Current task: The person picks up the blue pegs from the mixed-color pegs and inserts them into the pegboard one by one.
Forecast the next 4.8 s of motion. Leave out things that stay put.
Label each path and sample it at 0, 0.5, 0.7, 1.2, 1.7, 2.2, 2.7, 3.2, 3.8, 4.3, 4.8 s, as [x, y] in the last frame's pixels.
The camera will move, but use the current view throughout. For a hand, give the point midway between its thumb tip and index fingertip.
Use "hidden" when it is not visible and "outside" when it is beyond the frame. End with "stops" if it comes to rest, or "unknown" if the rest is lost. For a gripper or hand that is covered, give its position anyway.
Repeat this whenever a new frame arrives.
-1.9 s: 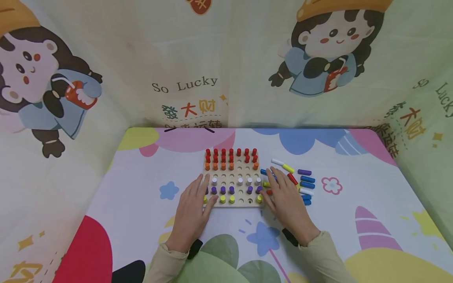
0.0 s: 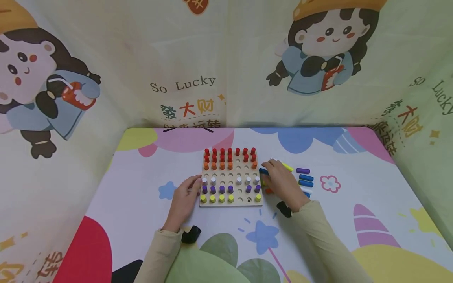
blue peg: [263, 171] [263, 171] [263, 171] [263, 169] [263, 170] [264, 169] [265, 168] [265, 166] [262, 165] [257, 165] [248, 165]
right hand: [262, 174] [260, 174] [260, 174] [260, 174] [261, 173] [262, 173] [263, 171] [262, 170] [258, 169] [254, 169] [246, 169]

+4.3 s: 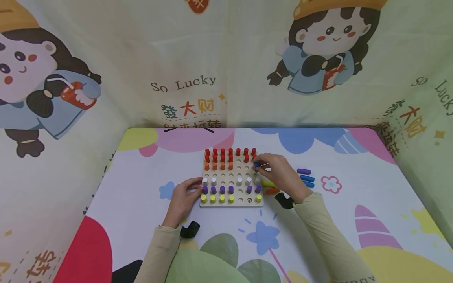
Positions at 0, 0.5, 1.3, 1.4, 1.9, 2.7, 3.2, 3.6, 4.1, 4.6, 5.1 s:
blue peg: [257, 165] [248, 165] [235, 165] [233, 165] [226, 166] [214, 167] [210, 168] [208, 169] [206, 172] stops
right hand: [254, 169] [246, 168] [232, 169] [231, 169] [223, 169] [213, 170] [208, 172] [205, 173] [203, 175] stops

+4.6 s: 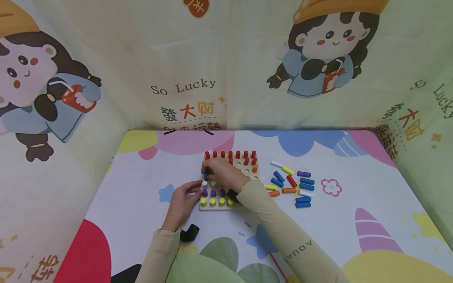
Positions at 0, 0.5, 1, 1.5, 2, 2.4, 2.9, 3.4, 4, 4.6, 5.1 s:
right hand: [202, 179] [203, 180] [202, 178] [206, 178] [213, 179] [223, 179] [235, 179] [248, 179] [259, 180] [269, 181] [273, 183]

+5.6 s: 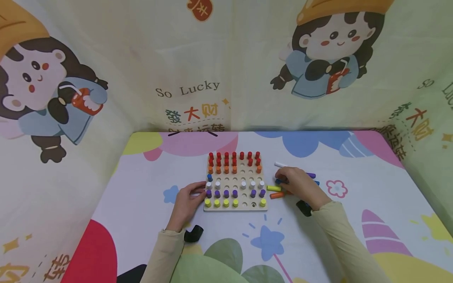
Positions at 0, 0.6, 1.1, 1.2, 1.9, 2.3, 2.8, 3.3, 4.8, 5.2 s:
blue peg: [279, 182] [278, 181] [276, 177] [275, 176] [267, 171] [260, 171] [253, 172] [246, 172] [225, 171] [221, 172]
right hand: [278, 184] [278, 183] [275, 181] [275, 180] [265, 175] [259, 176] [252, 175] [245, 176] [223, 175] [219, 176]

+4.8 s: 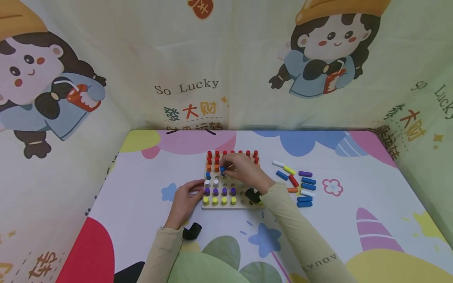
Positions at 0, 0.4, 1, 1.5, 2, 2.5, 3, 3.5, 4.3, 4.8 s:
blue peg: [223, 169] [220, 170] [217, 171] [217, 173] stops
right hand: [221, 173] [217, 174] [214, 175] [214, 177] [214, 177] [214, 179] [215, 178] [220, 176] [237, 175] [251, 174]

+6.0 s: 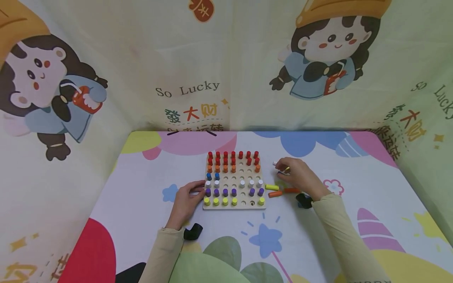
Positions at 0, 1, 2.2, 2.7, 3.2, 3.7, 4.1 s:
blue peg: [282, 175] [279, 173] [277, 171] [274, 169] [270, 169] [265, 167] [260, 167]
right hand: [277, 175] [278, 176] [276, 175] [272, 173] [269, 173] [262, 171] [258, 172]

